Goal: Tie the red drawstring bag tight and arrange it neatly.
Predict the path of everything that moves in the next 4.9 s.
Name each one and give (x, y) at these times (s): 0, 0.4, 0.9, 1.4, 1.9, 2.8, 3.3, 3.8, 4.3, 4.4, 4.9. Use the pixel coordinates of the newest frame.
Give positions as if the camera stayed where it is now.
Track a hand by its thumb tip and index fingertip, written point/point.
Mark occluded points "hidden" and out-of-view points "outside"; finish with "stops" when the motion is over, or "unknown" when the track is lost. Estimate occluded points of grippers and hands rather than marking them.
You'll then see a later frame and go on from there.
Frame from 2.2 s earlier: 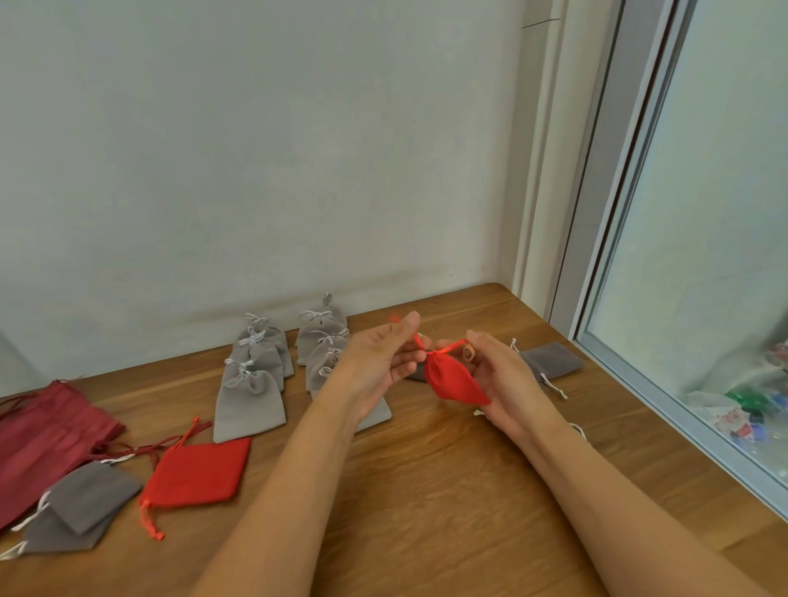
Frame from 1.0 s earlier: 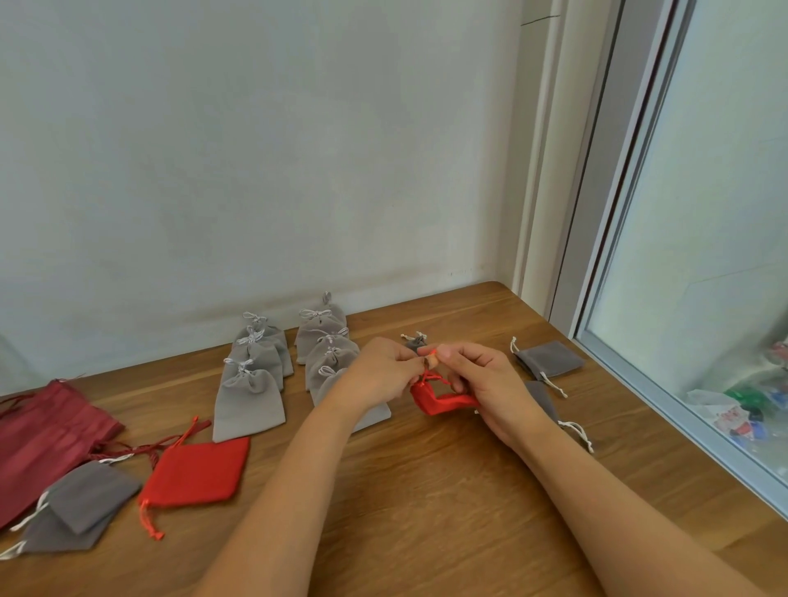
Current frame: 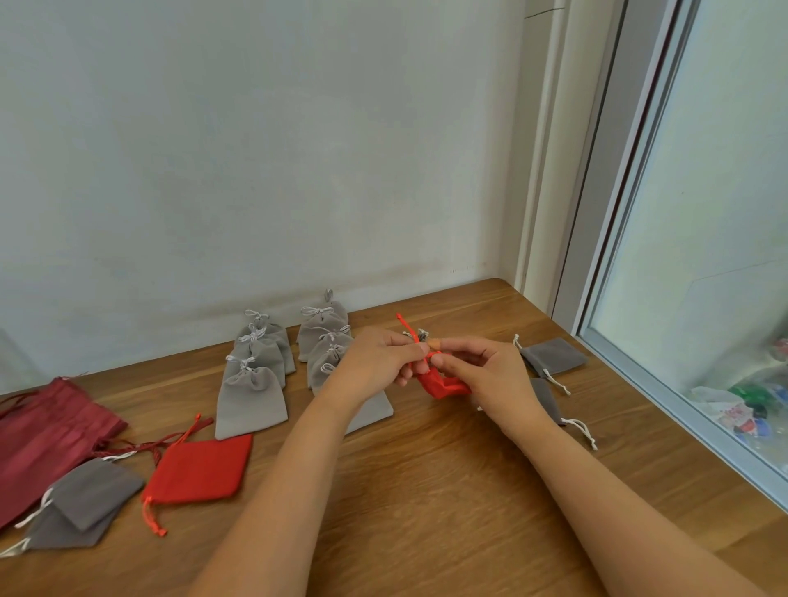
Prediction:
small red drawstring bag: (441, 383) (441, 375) (439, 382) (445, 374) (450, 377) (426, 399) (439, 402) (442, 399) (438, 381) (437, 382) (439, 400)
left hand: (426, 346)/(432, 363) (429, 349)/(432, 350) (423, 362)/(427, 360) (426, 357)/(426, 350) (420, 359)/(396, 341) (438, 346)/(439, 344) (429, 359)/(432, 363) (435, 363)/(434, 370) (429, 329)/(435, 334) (431, 335)/(433, 330) (423, 341)/(433, 345)
right hand: (433, 359)/(431, 339) (443, 346)/(435, 348) (439, 357)/(427, 356) (442, 349)/(437, 353) (442, 353)/(435, 358) (442, 359)/(454, 347) (449, 367)/(472, 355) (452, 368)/(463, 360) (445, 350)/(437, 349) (446, 349)/(440, 350) (436, 362)/(441, 359)

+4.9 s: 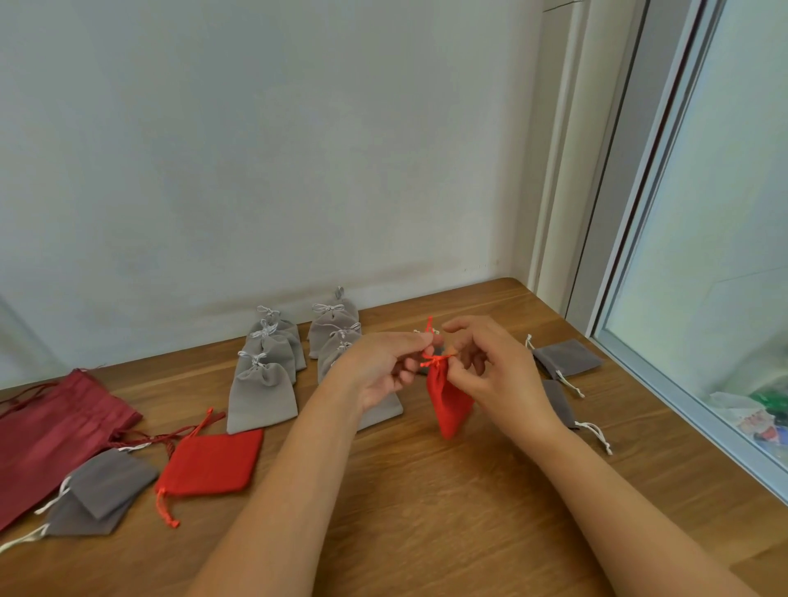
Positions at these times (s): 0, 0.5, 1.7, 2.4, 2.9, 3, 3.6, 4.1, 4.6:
small red drawstring bag: (449, 400) (447, 404) (453, 395) (460, 379) (455, 376) (457, 380) (445, 325) (436, 337) (445, 377)
left hand: (434, 340)/(444, 344) (427, 378)/(433, 374) (437, 353)/(438, 355) (449, 342)/(445, 343) (442, 337)/(443, 343) (443, 339)/(444, 344) (440, 336)/(442, 341) (431, 355)/(433, 351) (427, 357)/(425, 353)
right hand: (447, 362)/(452, 359) (431, 370)/(426, 366) (449, 349)/(432, 345) (449, 346)/(453, 346) (443, 347)/(446, 347) (440, 356)/(447, 350) (439, 356)/(439, 351) (425, 367)/(427, 362) (433, 364)/(428, 336)

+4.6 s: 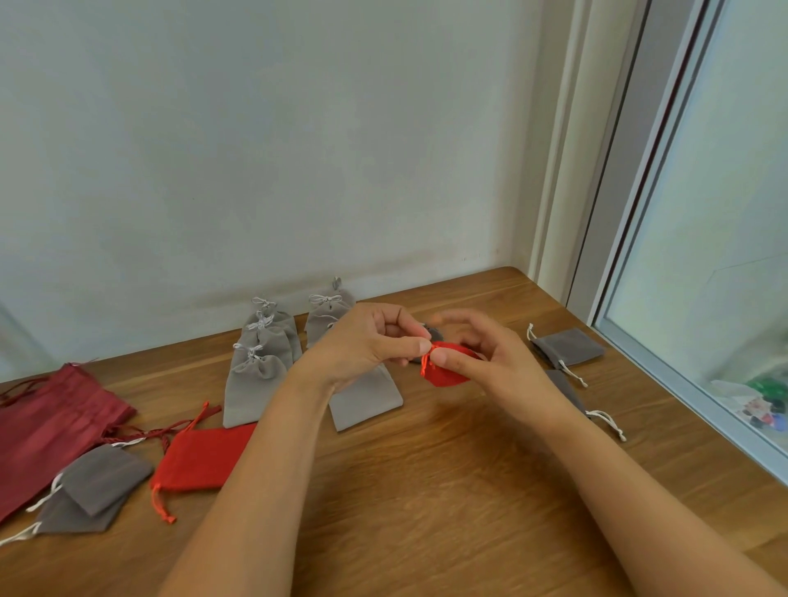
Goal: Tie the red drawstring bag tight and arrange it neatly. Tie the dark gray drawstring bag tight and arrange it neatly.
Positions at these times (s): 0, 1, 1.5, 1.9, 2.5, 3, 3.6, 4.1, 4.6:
small red drawstring bag: (447, 368) (458, 394) (448, 358) (439, 372) (390, 377) (431, 358) (400, 300) (412, 311) (396, 302)
small knotted dark gray bag: (432, 335) (432, 335) (432, 335) (432, 335) (432, 335) (438, 324) (442, 317) (442, 293) (443, 293)
left hand: (428, 348)/(426, 343) (437, 344)/(448, 348) (428, 337)/(428, 344) (425, 308)/(436, 333) (379, 286)/(395, 310) (437, 326)/(436, 322) (392, 280)/(384, 283) (405, 273)/(397, 261) (550, 394)/(529, 384)
right hand: (434, 355)/(429, 326) (446, 344)/(439, 348) (430, 371)/(429, 340) (441, 337)/(438, 328) (423, 350)/(431, 347) (435, 332)/(432, 320) (449, 327)/(430, 322) (468, 292)/(446, 296) (557, 345)/(535, 328)

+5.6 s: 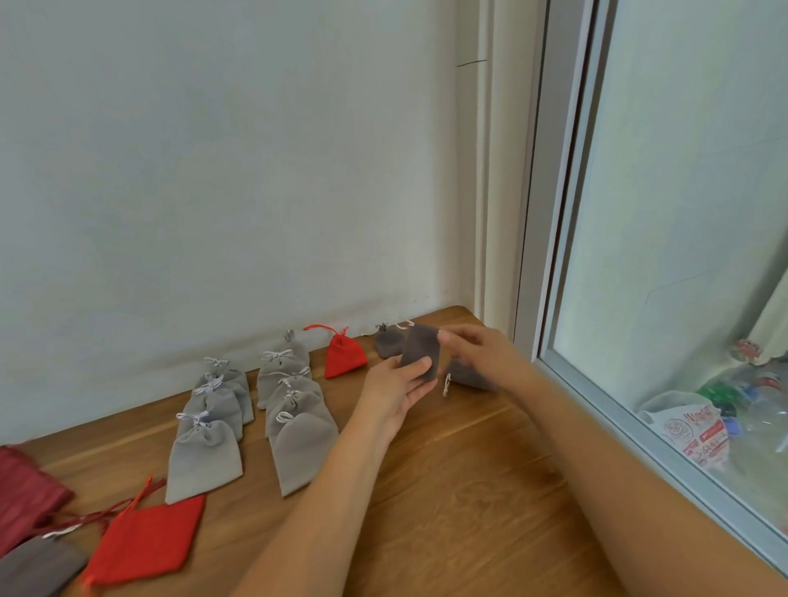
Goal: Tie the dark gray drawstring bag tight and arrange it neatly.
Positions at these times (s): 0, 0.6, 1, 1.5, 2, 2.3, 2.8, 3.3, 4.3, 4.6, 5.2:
dark gray drawstring bag: (421, 350) (426, 378) (424, 398) (421, 439) (431, 412) (430, 400) (418, 382) (423, 390) (424, 400) (429, 372) (390, 378)
left hand: (432, 363)/(428, 356) (409, 340)/(426, 341) (385, 346)/(403, 355) (414, 394)/(419, 414) (406, 365)/(415, 389) (406, 370)/(417, 377) (408, 381)/(408, 368) (406, 377)/(391, 379) (406, 360)/(409, 355) (401, 358)/(405, 365) (376, 356)/(388, 364)
right hand: (436, 334)/(430, 336) (445, 360)/(435, 363) (446, 365)/(443, 378) (415, 380)/(413, 385) (415, 384)/(407, 371) (413, 371)/(408, 367) (420, 364)/(410, 361) (412, 388)/(413, 377) (414, 372)/(401, 351) (441, 348)/(428, 343) (416, 369)/(410, 370)

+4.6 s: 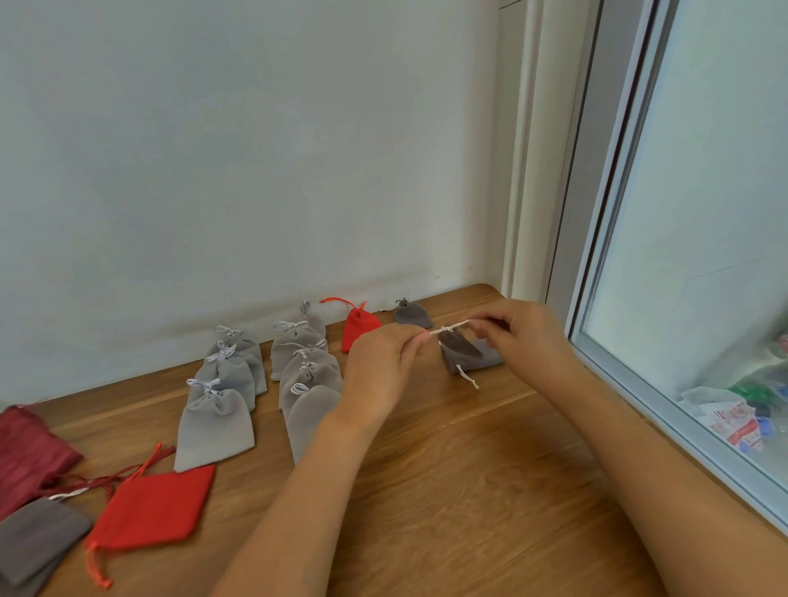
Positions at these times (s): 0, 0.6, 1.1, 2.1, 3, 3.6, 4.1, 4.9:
dark gray drawstring bag: (459, 343) (417, 348) (383, 358) (462, 380) (449, 357) (431, 338) (429, 330) (460, 373)
left hand: (427, 330)/(430, 338) (399, 327)/(413, 336) (379, 310)/(382, 322) (439, 357)/(449, 365) (435, 350)/(434, 352) (417, 347)/(413, 340) (429, 346)/(419, 328) (432, 348)/(438, 343)
right hand: (471, 321)/(456, 315) (443, 342)/(436, 343) (427, 349)/(411, 353) (436, 329)/(440, 343) (444, 328)/(435, 333) (437, 334)/(428, 338) (449, 325)/(449, 334) (447, 351)/(433, 352)

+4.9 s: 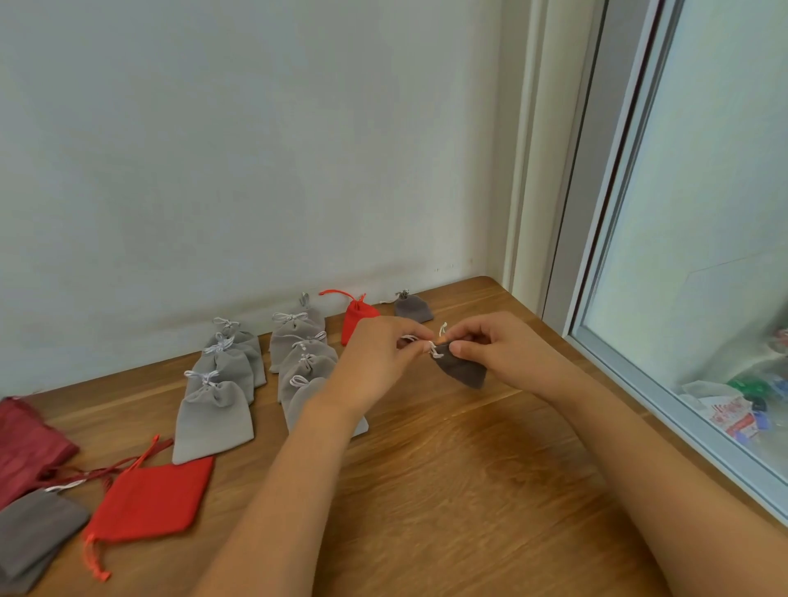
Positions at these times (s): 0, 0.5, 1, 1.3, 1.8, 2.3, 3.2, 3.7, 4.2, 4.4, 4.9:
dark gray drawstring bag: (462, 366) (465, 369) (471, 366) (469, 360) (460, 380) (482, 366) (470, 350) (460, 338) (451, 351) (446, 343) (416, 311)
left hand: (433, 340)/(439, 336) (432, 351)/(438, 347) (443, 337)/(448, 333) (445, 324)/(440, 321) (451, 337)/(444, 332) (453, 335)/(453, 334) (453, 307)/(476, 329) (467, 347)/(476, 346) (452, 331)/(468, 347) (433, 342)/(443, 345) (403, 308)/(404, 319)
right hand: (449, 344)/(435, 344) (449, 344)/(435, 348) (453, 323)/(450, 337) (456, 327)/(469, 312) (457, 343)/(477, 320) (478, 331)/(493, 316) (486, 315)/(496, 314) (474, 325)/(487, 319) (473, 325)/(482, 324) (457, 345)/(450, 313) (448, 358)/(438, 327)

